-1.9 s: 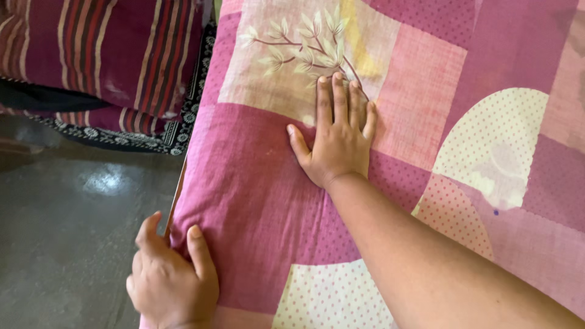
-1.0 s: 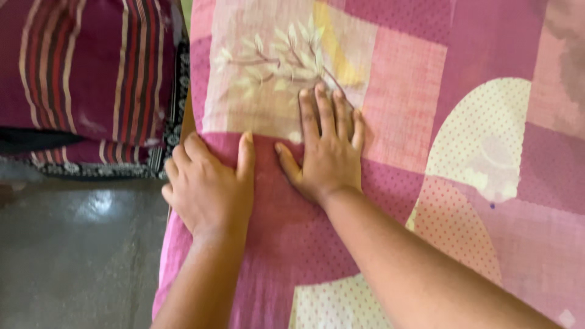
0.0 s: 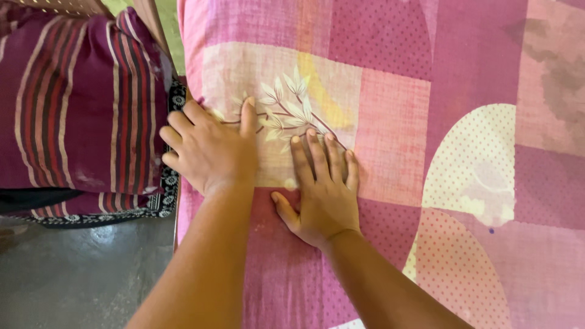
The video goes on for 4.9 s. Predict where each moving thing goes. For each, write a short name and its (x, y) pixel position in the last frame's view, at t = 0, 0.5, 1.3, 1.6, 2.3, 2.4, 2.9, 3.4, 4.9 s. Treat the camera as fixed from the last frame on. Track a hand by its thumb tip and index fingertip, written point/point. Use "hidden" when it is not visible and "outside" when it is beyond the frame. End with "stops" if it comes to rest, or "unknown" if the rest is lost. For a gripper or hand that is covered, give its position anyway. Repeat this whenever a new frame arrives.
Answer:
pink patchwork bedsheet: (388, 160) (358, 151) (294, 129) (301, 113) (298, 103) (296, 102) (309, 99) (315, 91) (248, 134)
left hand: (252, 102)/(193, 112) (189, 134)/(121, 152) (140, 193)/(71, 211) (150, 191)/(83, 207) (163, 193)/(88, 190) (161, 190)/(82, 187) (130, 74)/(100, 121) (98, 73)/(92, 108) (110, 96)/(67, 97)
right hand: (276, 196)/(298, 140) (243, 235)/(257, 170) (168, 124)/(193, 55) (179, 127)/(201, 58) (189, 121)/(213, 54) (192, 120)/(214, 52) (198, 115)/(221, 45) (193, 107)/(215, 36) (75, 80)/(74, 53)

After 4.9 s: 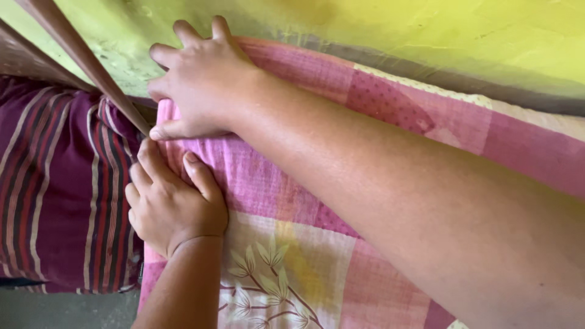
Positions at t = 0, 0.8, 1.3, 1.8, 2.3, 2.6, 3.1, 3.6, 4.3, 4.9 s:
pink patchwork bedsheet: (320, 219) (322, 219) (321, 222) (356, 214) (376, 224) (364, 229) (485, 240) (499, 260) (425, 259) (477, 270)
left hand: (192, 157)/(148, 147) (174, 151)/(153, 164) (174, 149)/(147, 161) (168, 144)/(140, 154) (168, 140)/(144, 149) (205, 160)/(184, 126) (328, 87)/(295, 120) (308, 75)/(279, 103) (293, 68)/(273, 89) (267, 83)/(267, 88)
right hand: (163, 139)/(163, 99) (192, 61)/(266, 20) (221, 36)/(274, 83) (325, 65)/(373, 61) (356, 55)/(378, 109) (345, 72)/(359, 122) (354, 93)/(363, 125) (364, 118)/(391, 112) (473, 123)/(476, 142) outside

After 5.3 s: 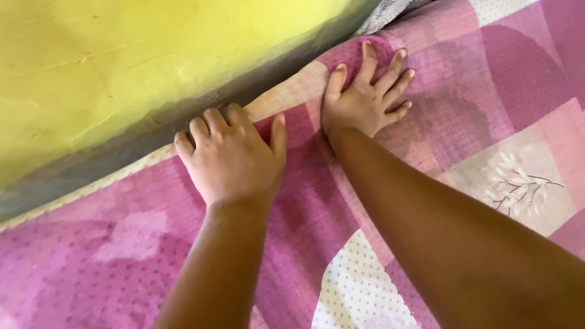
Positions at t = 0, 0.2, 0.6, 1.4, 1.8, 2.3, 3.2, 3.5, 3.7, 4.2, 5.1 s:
pink patchwork bedsheet: (329, 201) (332, 200) (420, 179) (384, 186) (380, 191) (415, 188) (513, 179) (510, 173) (515, 169) (521, 166) (501, 146)
left hand: (276, 117)/(224, 105) (269, 102)/(231, 131) (253, 113)/(230, 155) (242, 122)/(225, 146) (237, 128)/(224, 150) (212, 134)/(205, 148) (437, 65)/(389, 104) (423, 59)/(383, 79) (436, 65)/(425, 45) (423, 66)/(395, 65) (411, 76)/(379, 82)
right hand: (341, 67)/(368, 44) (342, 72)/(371, 46) (342, 84)/(370, 58) (319, 98)/(351, 115) (336, 96)/(342, 79) (452, 100)/(494, 86) (440, 115)/(483, 100) (442, 114)/(486, 97) (440, 113)/(486, 97) (448, 113)/(490, 99) (451, 65)/(456, 77)

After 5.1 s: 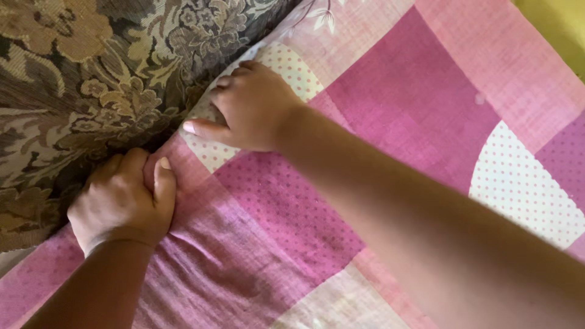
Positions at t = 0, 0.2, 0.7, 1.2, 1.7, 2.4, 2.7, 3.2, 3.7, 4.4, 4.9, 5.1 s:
pink patchwork bedsheet: (338, 201) (330, 203) (333, 209) (355, 192) (365, 175) (422, 142) (434, 136) (381, 138) (381, 118) (423, 83) (420, 80) (410, 76)
left hand: (160, 160)/(137, 172) (163, 160)/(141, 172) (159, 161)/(139, 174) (141, 169)/(127, 186) (158, 164)/(137, 151) (297, 44)/(237, 55) (282, 54)/(236, 63) (267, 67)/(232, 70) (266, 58)/(234, 70) (258, 57)/(235, 63) (266, 62)/(240, 71) (258, 66)/(241, 78)
right hand: (194, 135)/(244, 127) (196, 135)/(256, 126) (221, 92)/(233, 67) (338, 74)/(393, 31) (337, 79)/(387, 33) (337, 79)/(392, 31) (339, 78)/(393, 29) (279, 38)/outside (280, 2)/(318, 8) (248, 24)/(268, 37) (254, 42)/(280, 56) (278, 27)/(271, 10)

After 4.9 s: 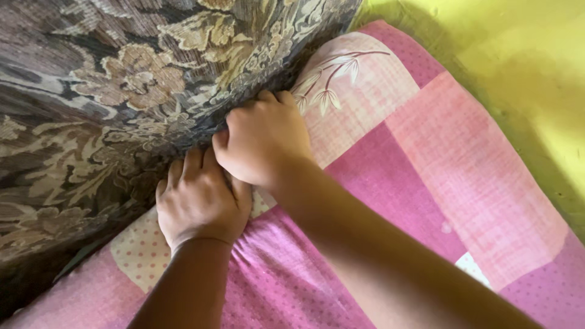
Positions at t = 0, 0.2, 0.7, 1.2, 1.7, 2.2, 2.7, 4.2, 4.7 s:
pink patchwork bedsheet: (384, 196) (372, 200) (376, 209) (298, 256) (293, 255) (246, 283) (225, 288) (204, 311) outside
left hand: (236, 160)/(212, 158) (229, 161)/(212, 165) (222, 142)/(213, 149) (190, 193)/(154, 200) (132, 197)/(129, 193) (103, 241)/(101, 275) (98, 239)/(97, 255) (109, 219)/(118, 230) (50, 285)/(59, 274)
right hand: (228, 138)/(254, 148) (246, 145)/(243, 126) (241, 123)/(249, 110) (272, 97)/(289, 80) (274, 111)/(288, 103) (275, 113)/(289, 101) (281, 109)/(296, 99) (140, 181)/(170, 182) (143, 171)/(178, 176)

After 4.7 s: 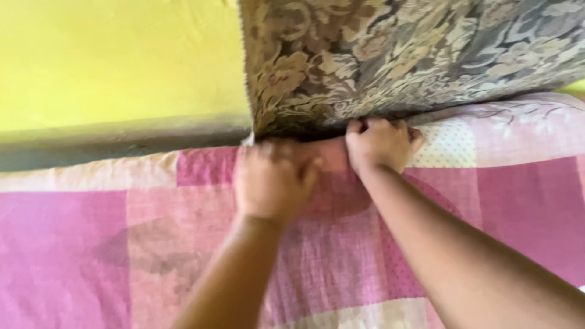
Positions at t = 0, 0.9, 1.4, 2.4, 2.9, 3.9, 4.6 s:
pink patchwork bedsheet: (320, 228) (272, 230) (246, 232) (213, 236) (184, 236) (137, 236) (108, 247)
left hand: (316, 163)/(296, 161) (210, 140)/(176, 152) (192, 134)/(166, 133) (188, 142)/(185, 148) (164, 148)/(142, 166) (25, 148)/outside (1, 156)/(8, 176)
right hand: (359, 122)/(367, 137) (368, 115)/(374, 125) (367, 114)/(379, 118) (213, 135)/(233, 151) (221, 122)/(238, 133) (232, 113)/(243, 120) (244, 121)/(253, 130)

